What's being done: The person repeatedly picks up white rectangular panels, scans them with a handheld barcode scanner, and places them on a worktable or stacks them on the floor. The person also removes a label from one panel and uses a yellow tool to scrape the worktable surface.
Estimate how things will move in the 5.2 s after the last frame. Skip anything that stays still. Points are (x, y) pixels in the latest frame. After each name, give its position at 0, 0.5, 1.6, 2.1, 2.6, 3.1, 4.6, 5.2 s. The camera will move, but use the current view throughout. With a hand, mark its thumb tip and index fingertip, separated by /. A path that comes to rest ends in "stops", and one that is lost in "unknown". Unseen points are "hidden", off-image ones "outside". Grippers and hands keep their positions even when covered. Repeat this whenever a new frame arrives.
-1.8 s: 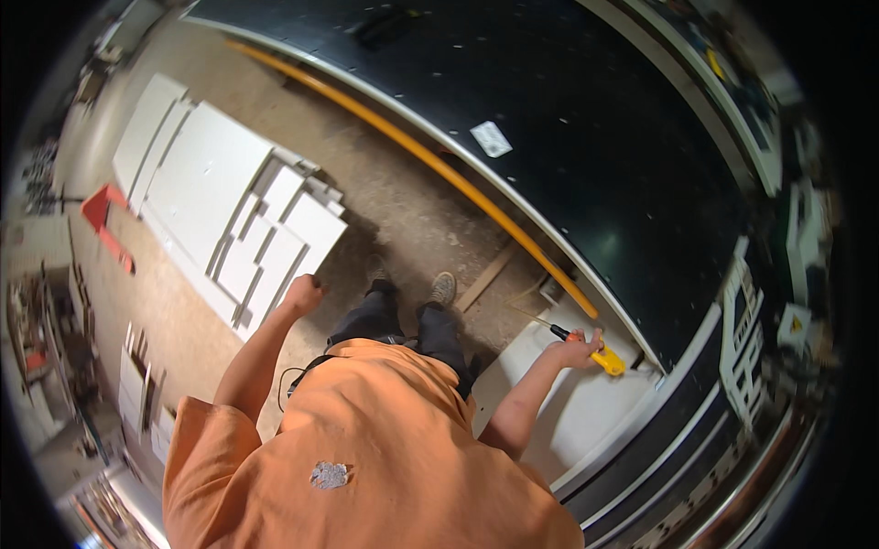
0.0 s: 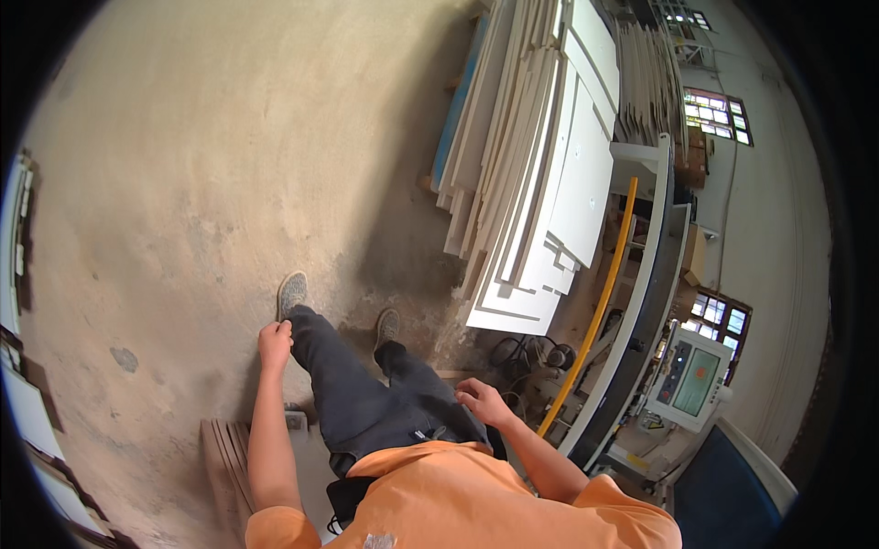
yellow air blow gun: hidden (539, 441) (539, 441) (539, 441) (515, 440) hidden (622, 427) (573, 469)
left hand: (285, 331)/(286, 342) (254, 343)/(247, 351) (508, 317)/(498, 313) (563, 289)/(557, 281) (568, 326)/(565, 319) (620, 362)/(620, 361) (617, 359)/(613, 355) (614, 359)/(612, 355)
right hand: (459, 396)/(459, 389) (443, 439)/(442, 437) (468, 429)/(465, 428) (506, 428)/(501, 426) (497, 438)/(487, 442) (505, 434)/(501, 433) (596, 426)/(593, 421) (557, 466)/(552, 465)

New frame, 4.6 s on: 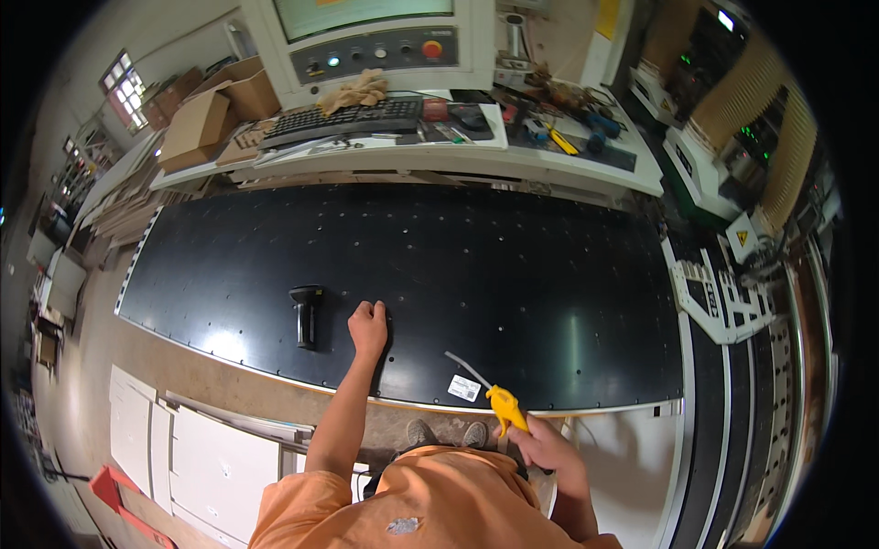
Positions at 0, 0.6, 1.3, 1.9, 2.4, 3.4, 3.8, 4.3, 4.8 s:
yellow air blow gun: (505, 408) (644, 370) (635, 340) (643, 341) (642, 342) (649, 350) (671, 454) (646, 431) (558, 420)
right hand: (514, 429)/(505, 420) (632, 374)/(631, 375) (614, 356)/(631, 349) (621, 357)/(630, 351) (621, 356)/(630, 350) (634, 359)/(631, 363) (667, 443)/(653, 438) (641, 428)/(626, 424) (551, 421)/(557, 422)

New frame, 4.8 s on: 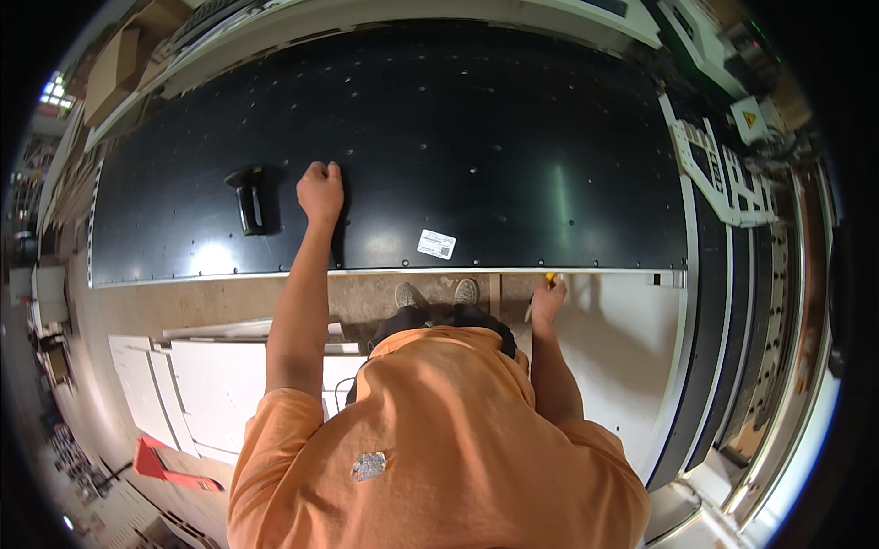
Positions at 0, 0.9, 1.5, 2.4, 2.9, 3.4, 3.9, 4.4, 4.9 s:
yellow air blow gun: (551, 277) (554, 240) hidden hidden hidden hidden hidden hidden hidden
left hand: (333, 163)/(329, 177) (420, 464)/(425, 466) (452, 529)/(460, 527) outside (231, 537)/(237, 538) (255, 533)/(258, 532) (162, 478)/(165, 479) (130, 446)/(133, 449) (128, 435)/(130, 436)
right hand: (543, 279)/(550, 279) (515, 318)/(521, 311) (437, 423)/(437, 411) (325, 487)/(327, 478) (261, 470)/(266, 463) (182, 446)/(185, 443) (155, 428)/(157, 425) (136, 400)/(139, 396) (100, 368)/(102, 368)

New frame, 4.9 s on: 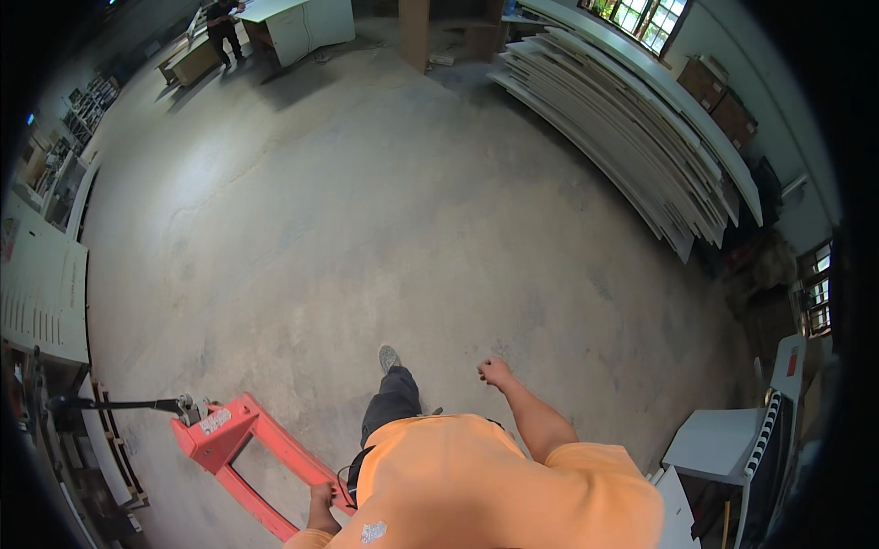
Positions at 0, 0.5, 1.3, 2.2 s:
left hand: (330, 480)/(332, 483) (337, 187)/(332, 195) (318, 152)/(317, 159) (439, 16)/(435, 19)
right hand: (478, 366)/(479, 370) (462, 321)/(463, 328) (451, 133)/(452, 138) (473, 56)/(474, 60)

